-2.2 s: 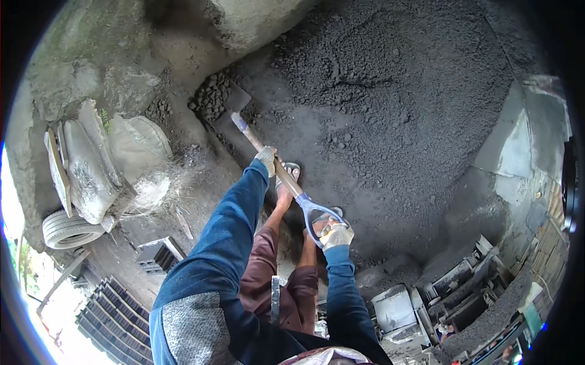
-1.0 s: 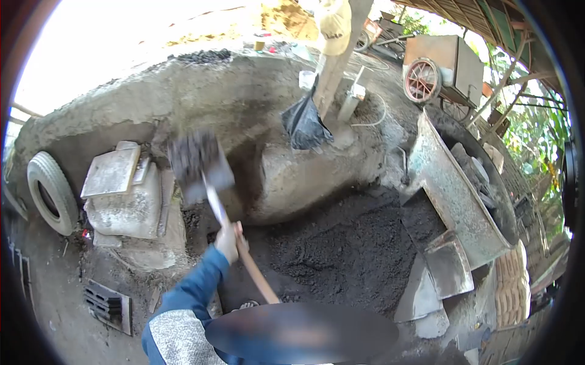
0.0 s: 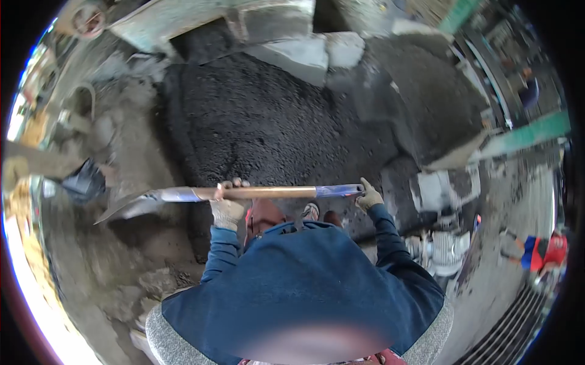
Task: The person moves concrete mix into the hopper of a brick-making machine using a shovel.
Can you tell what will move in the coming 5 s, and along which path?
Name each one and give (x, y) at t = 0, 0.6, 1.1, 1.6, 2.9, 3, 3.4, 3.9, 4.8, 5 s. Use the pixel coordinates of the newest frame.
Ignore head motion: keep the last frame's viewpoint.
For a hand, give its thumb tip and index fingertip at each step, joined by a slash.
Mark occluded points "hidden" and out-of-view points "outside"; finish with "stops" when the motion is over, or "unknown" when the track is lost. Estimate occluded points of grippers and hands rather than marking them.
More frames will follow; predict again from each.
wooden shovel with blue D-handle: (233, 193) (303, 146) (381, 182) (402, 142) (336, 167) (344, 163) (409, 125) (453, 110) (449, 55) (449, 83)
left hand: (219, 182)/(226, 183) (318, 140)/(313, 141) (401, 189)/(392, 188) (420, 143)/(416, 139) (344, 178)/(340, 171) (352, 171)/(349, 165) (429, 129)/(425, 124) (468, 107)/(462, 115) (444, 62)/(445, 72) (451, 78)/(447, 81)
right hand: (361, 195)/(363, 178) (337, 269)/(337, 270) (298, 306)/(298, 303) (304, 260)/(302, 254) (201, 252)/(201, 248) (205, 247)/(208, 241) (309, 186)/(308, 182) (391, 322)/(393, 326) (502, 69)/(512, 60) (476, 170)/(488, 176)

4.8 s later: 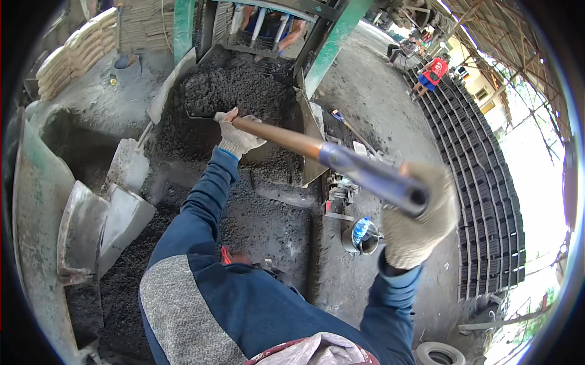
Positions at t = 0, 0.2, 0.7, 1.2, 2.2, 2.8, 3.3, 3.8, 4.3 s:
wooden shovel with blue D-handle: (270, 134) (276, 139) (278, 223) (282, 187) (278, 352) outside outside outside outside
left hand: (240, 111)/(250, 119) (252, 109)/(253, 117) (296, 218)/(293, 221) (291, 168)/(287, 173) (246, 360)/(253, 361) outside outside outside outside
right hand: (400, 179)/(415, 169) (385, 206)/(396, 202) (328, 320)/(326, 321) (326, 296)/(323, 298) (327, 289)/(324, 284) (259, 352)/(261, 352) outside outside (194, 358)/(196, 358)

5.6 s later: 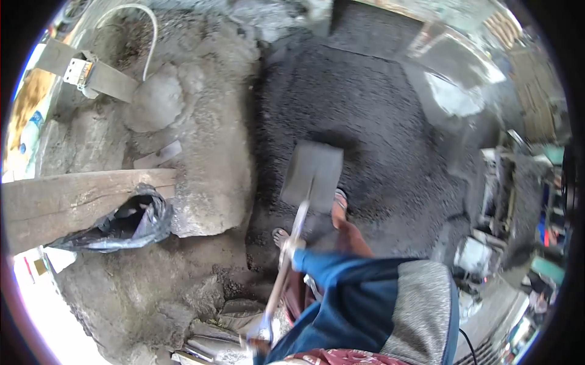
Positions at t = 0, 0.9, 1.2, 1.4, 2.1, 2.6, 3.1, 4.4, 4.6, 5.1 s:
wooden shovel with blue D-handle: (291, 248) (343, 207) (441, 183) (518, 177) (448, 214) (266, 275) (298, 216) (495, 250) (434, 261) (399, 273)
left hand: (238, 305)/(249, 305) (254, 283)/(270, 290) (316, 205)/(325, 222) (453, 175)/(449, 178) (302, 256)/(316, 260) (238, 346)/(243, 343) (247, 298)/(256, 301) (396, 268)/(400, 261) (319, 281)/(323, 270) (370, 354)/(375, 346)
right hand: (289, 240)/(287, 243) (348, 192)/(345, 196) (445, 171)/(444, 173) (520, 165)/(518, 165) (465, 181)/(462, 185) (258, 279)/(258, 282) (291, 213)/(292, 216) (494, 245)/(494, 242) (430, 257)/(429, 252) (421, 270)/(419, 270)

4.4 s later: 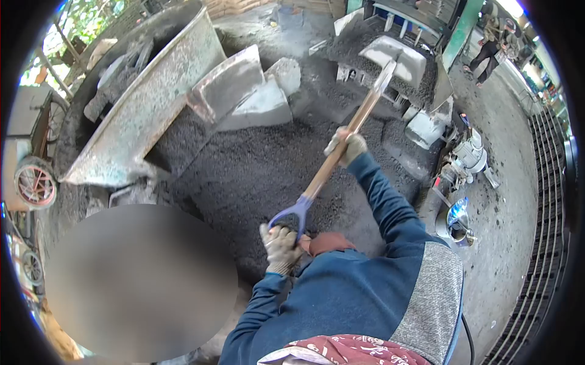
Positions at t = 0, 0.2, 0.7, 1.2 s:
wooden shovel with blue D-handle: (347, 135) (328, 205) (344, 232) (398, 197)
left hand: (301, 243)/(294, 238) (282, 298)/(273, 291) (285, 314)/(293, 305) (385, 186)/(383, 186)
right hand: (342, 135)/(340, 134) (316, 209)/(315, 207) (356, 210)/(355, 212) (468, 194)/(452, 193)

